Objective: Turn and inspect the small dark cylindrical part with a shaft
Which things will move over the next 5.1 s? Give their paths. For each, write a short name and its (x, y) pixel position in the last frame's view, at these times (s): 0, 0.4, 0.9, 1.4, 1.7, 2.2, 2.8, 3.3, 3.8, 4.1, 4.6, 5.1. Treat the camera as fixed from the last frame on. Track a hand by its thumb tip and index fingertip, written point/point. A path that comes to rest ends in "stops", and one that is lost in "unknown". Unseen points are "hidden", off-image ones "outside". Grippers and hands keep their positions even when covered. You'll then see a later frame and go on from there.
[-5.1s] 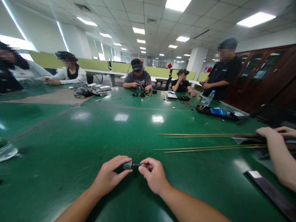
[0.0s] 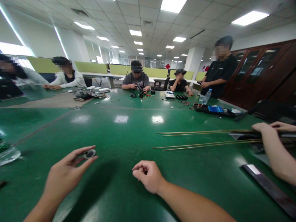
small dark cylindrical part with shaft: (90, 154) (130, 162) (129, 165) (130, 165) (130, 165) stops
left hand: (96, 156)/(93, 147) (129, 167)/(133, 157) (127, 168)/(130, 162) (128, 168)/(131, 161) (129, 169)/(132, 161) (129, 169)/(131, 162) (128, 169)/(130, 162) stops
right hand: (133, 172)/(133, 172) (136, 169)/(137, 159) (135, 170)/(134, 164) (134, 171)/(133, 166) stops

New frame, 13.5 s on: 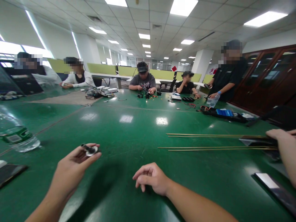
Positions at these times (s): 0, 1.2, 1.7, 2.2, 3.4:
small dark cylindrical part with shaft: (91, 150) (136, 165) stops
left hand: (99, 152)/(96, 145) (136, 169)/(137, 162) stops
right hand: (138, 180)/(134, 179) (141, 168)/(140, 163) (139, 168)/(140, 166) stops

